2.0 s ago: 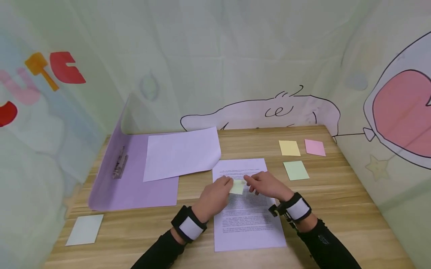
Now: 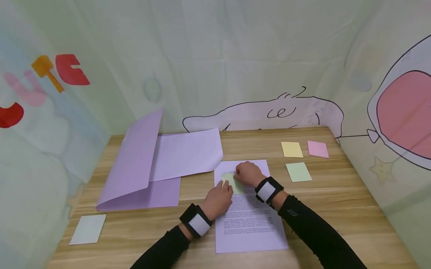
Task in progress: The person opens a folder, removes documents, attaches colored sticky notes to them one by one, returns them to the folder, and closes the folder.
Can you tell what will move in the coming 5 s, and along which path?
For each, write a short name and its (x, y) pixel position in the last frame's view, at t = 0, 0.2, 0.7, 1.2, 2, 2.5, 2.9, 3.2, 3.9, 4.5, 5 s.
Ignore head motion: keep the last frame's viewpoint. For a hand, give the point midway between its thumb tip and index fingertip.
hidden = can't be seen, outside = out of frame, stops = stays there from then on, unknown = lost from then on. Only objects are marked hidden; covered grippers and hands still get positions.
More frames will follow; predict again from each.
grey sticky note pad: (88, 229) (88, 229) (88, 229) (88, 229) (88, 229) (88, 229) (88, 229) (88, 229) (93, 226) (91, 223) (120, 194)
left hand: (223, 193) (222, 193) (222, 193) (222, 194) (223, 194) (189, 205) (133, 220) (100, 225) (89, 222) (80, 209) (75, 178)
right hand: (230, 175) (229, 175) (221, 173) (223, 173) (237, 173) (240, 174) (241, 173) (244, 174) stops

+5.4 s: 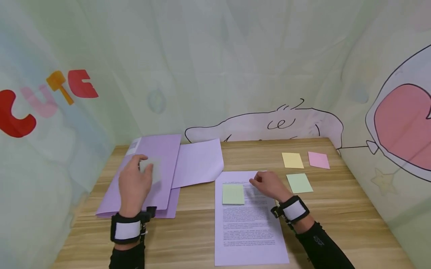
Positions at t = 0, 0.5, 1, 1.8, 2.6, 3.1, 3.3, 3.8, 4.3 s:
grey sticky note pad: (151, 171) (221, 182) (237, 181) (242, 177) (245, 179) (242, 182) (243, 180) (247, 184) (261, 189)
grey sticky note: hidden hidden hidden hidden hidden (241, 174) (239, 171) (239, 174) (224, 167)
left hand: (143, 161) (211, 169) (228, 174) (236, 181) (232, 175) (227, 176) (226, 175) (228, 175) (218, 168)
right hand: (243, 182) (228, 184) (233, 185) (236, 182) (236, 182) (235, 188) (235, 185) (244, 187) (259, 190)

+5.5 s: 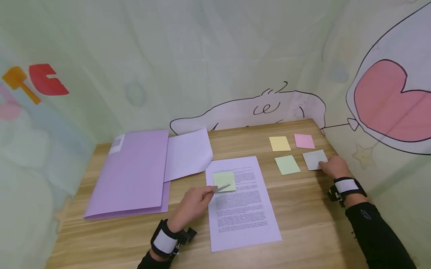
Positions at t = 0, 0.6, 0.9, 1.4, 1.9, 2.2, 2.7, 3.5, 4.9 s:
grey sticky note: (223, 188) (226, 193) (236, 200) (243, 206) (250, 214) (254, 218) (253, 218) (254, 218) (250, 215)
left hand: (208, 189) (213, 194) (223, 200) (228, 207) (236, 221) (238, 225) stops
right hand: (315, 166) (297, 164) (251, 182) (236, 201) (241, 207) (242, 210) (241, 210) (234, 203) (246, 202)

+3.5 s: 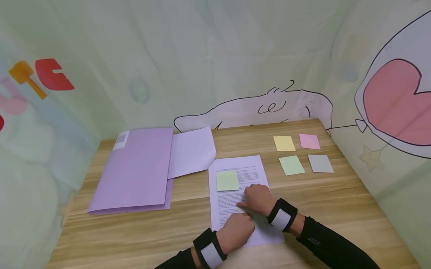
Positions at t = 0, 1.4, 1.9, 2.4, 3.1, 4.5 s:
stapled printed document: (242, 200) (242, 200) (242, 200) (242, 200) (242, 200) (239, 188)
left hand: (239, 227) (240, 227) (241, 230) (221, 199) (185, 169) (205, 165)
right hand: (236, 202) (248, 201) (256, 201) (252, 198) (250, 196) (247, 191)

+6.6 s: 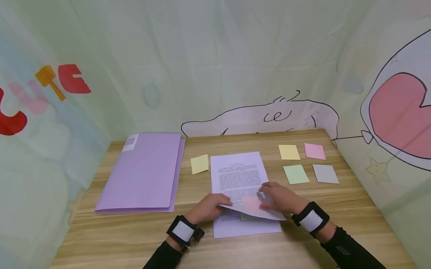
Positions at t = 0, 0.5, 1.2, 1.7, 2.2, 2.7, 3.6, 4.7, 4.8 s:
yellow sticky note: (200, 164) (200, 164) (200, 162) (202, 157) (222, 173) (228, 176) (233, 176) (221, 170) (221, 170)
left hand: (222, 206) (221, 215) (203, 175) (197, 167) (208, 166) (211, 174) (223, 171) (179, 195) (179, 198)

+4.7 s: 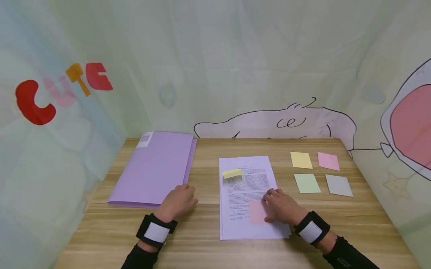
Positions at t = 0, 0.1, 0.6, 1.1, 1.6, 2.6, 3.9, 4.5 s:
purple folder: (156, 168) (156, 168) (156, 168) (156, 168) (156, 168) (156, 168) (159, 169) (173, 170)
left hand: (188, 193) (188, 196) (189, 205) (210, 201) (217, 198) (183, 186) (121, 189) (130, 189)
right hand: (254, 209) (254, 209) (254, 207) (250, 208) (251, 202) (264, 197) (264, 196) (268, 196)

